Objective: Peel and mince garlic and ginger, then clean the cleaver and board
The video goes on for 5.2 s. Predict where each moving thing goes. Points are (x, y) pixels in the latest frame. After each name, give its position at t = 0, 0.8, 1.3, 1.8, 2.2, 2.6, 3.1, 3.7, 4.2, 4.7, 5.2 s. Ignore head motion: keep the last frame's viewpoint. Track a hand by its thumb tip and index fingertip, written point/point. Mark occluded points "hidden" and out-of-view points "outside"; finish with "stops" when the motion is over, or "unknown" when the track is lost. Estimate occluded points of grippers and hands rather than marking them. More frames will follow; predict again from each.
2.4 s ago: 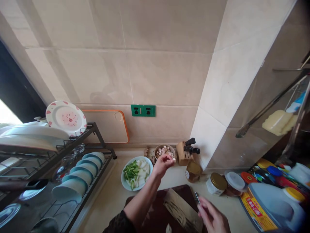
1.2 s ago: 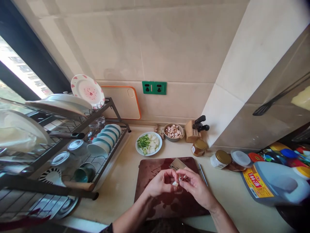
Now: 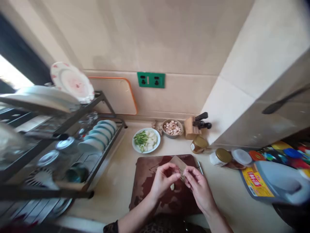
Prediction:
garlic clove: (183, 175) (150, 193) (156, 194) (151, 192) (154, 192) (152, 192) (152, 190) (156, 185) (154, 188) stops
left hand: (181, 173)/(179, 170) (147, 197)/(146, 195) (156, 195)/(151, 194) (155, 189)/(148, 191) (153, 193)/(149, 191) (152, 192)/(148, 191) (153, 189)/(149, 188) (152, 187)/(152, 190) (154, 189)/(148, 190) (152, 189)/(146, 190) (152, 189)/(148, 188)
right hand: (184, 172)/(183, 173) (152, 191)/(152, 189) (157, 190)/(158, 192) (153, 188)/(153, 192) (154, 188)/(155, 192) (152, 189)/(152, 193) (153, 190)/(152, 192) (157, 184)/(156, 183) (156, 186)/(154, 189) (154, 188)/(150, 189) (154, 188)/(150, 186)

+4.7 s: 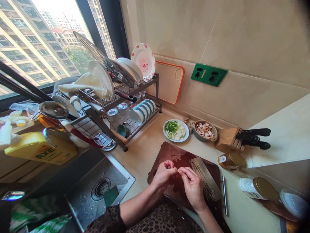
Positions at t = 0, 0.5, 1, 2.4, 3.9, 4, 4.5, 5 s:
garlic clove: (178, 170) (179, 170) (184, 170) (181, 171) (183, 170) (183, 170) (181, 171) (186, 170)
left hand: (178, 171)/(172, 169) (179, 172)/(175, 169) (184, 171)/(179, 171) (182, 172)/(175, 170) (182, 169)/(180, 171) (183, 169)/(179, 170) (182, 172)/(175, 169) (175, 169)/(173, 168)
right hand: (181, 171)/(176, 170) (181, 171)/(177, 168) (184, 170)/(182, 167) (182, 171)/(180, 170) (185, 170)/(184, 171) (185, 171)/(183, 172) (184, 171)/(182, 174) (184, 168)/(184, 169)

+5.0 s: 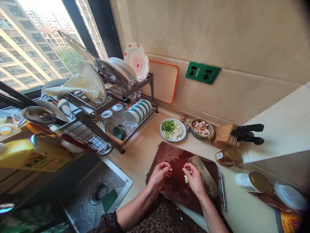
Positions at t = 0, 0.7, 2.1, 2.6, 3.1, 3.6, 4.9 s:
garlic clove: (184, 169) (185, 169) (165, 180) (161, 173) (173, 160) (167, 166) (165, 168)
left hand: (172, 169)/(171, 168) (175, 167)/(172, 168) (167, 181)/(160, 176) (164, 175)/(158, 172) (166, 173)/(166, 172) (168, 166)/(162, 168) (167, 169)/(161, 168)
right hand: (182, 168)/(182, 168) (186, 168)/(184, 163) (170, 180)/(164, 179) (164, 175)/(162, 171) (173, 162)/(172, 159) (169, 166)/(167, 167) (167, 166)/(166, 166)

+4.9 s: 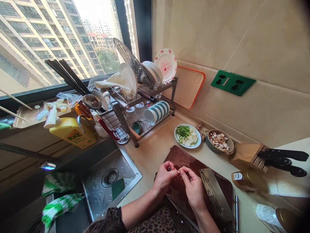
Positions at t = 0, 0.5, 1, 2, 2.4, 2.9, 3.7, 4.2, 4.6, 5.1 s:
garlic clove: (178, 172) (184, 169) (180, 172) (178, 171) (192, 167) (180, 168) (177, 221) outside hidden hidden
left hand: (180, 173)/(174, 171) (179, 171)/(179, 172) (182, 173)/(175, 172) (179, 174)/(173, 171) (179, 171)/(178, 171) (181, 166)/(175, 167) (179, 225)/(169, 222) outside unknown
right hand: (181, 170)/(179, 170) (185, 168)/(182, 168) (183, 170)/(177, 170) (179, 172)/(178, 172) (194, 168)/(191, 164) (182, 168)/(180, 167) (178, 225)/(174, 220) outside unknown

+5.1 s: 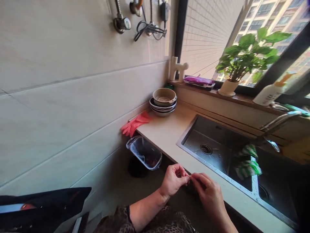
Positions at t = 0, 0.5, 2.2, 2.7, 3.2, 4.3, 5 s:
garlic clove: (190, 176) (160, 161) (209, 188) outside hidden hidden hidden
left hand: (192, 179)/(185, 177) (162, 164)/(159, 162) unknown
right hand: (192, 178)/(190, 179) (162, 162)/(163, 165) (209, 193)/(209, 192) outside unknown

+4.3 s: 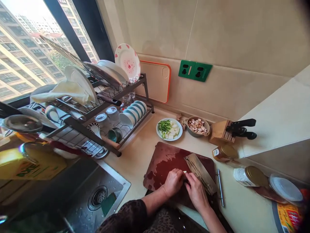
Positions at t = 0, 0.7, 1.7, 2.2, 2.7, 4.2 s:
steel cleaver with black handle: (203, 176) (203, 176) (202, 181) (202, 174) (210, 182) (189, 182)
left hand: (180, 178)/(183, 179) (105, 186)/(104, 185) (182, 167)/(185, 158) (182, 163)/(183, 162) (149, 176)/(142, 179) (179, 164)/(176, 166)
right hand: (189, 182)/(182, 174) (186, 175)/(182, 174) (206, 201)/(204, 185) (209, 191)/(205, 176) (215, 202)/(211, 187) (199, 196)/(191, 181)

